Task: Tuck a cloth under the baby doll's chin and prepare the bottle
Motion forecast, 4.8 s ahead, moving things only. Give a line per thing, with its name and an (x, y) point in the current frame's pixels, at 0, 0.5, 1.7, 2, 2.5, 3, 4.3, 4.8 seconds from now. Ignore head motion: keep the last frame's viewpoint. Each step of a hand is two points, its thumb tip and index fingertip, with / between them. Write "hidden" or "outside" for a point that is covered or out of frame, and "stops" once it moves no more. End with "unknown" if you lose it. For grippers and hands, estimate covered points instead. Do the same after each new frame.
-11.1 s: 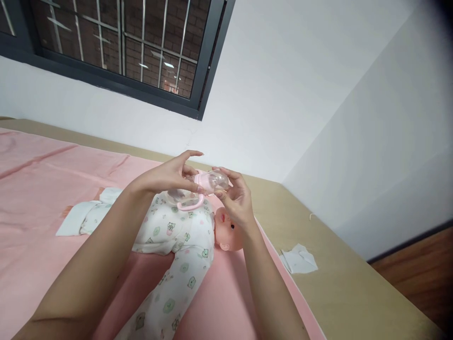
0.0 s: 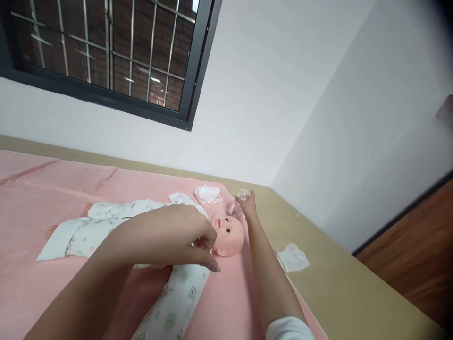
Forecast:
baby bottle with pink collar and handles: (238, 205) (234, 186) (203, 193) (201, 192) (154, 171) (135, 182) (134, 187) (134, 186)
clear plastic bottle cap: (243, 195) (251, 177) (223, 185) (226, 183) (243, 203) (236, 211) stops
left hand: (213, 261)/(193, 263) (208, 198)/(209, 193) (196, 199)/(212, 189) (194, 198)/(209, 186) (167, 178)/(159, 164) (142, 187)/(138, 173) (136, 196)/(132, 178) (136, 196)/(131, 178)
right hand: (237, 196)/(250, 190) (238, 179)/(246, 172) (216, 188)/(218, 175) (220, 184)/(223, 172) (237, 202)/(243, 194) (240, 202)/(244, 202) (244, 203)/(244, 205) (245, 204)/(244, 205)

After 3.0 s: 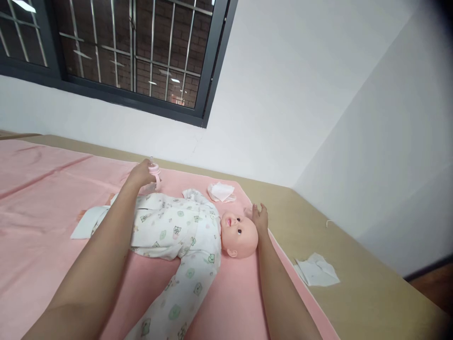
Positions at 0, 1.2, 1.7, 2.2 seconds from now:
left hand: (157, 182)/(154, 168) (152, 190)/(149, 173) (152, 190)/(148, 173) (150, 185)/(139, 162)

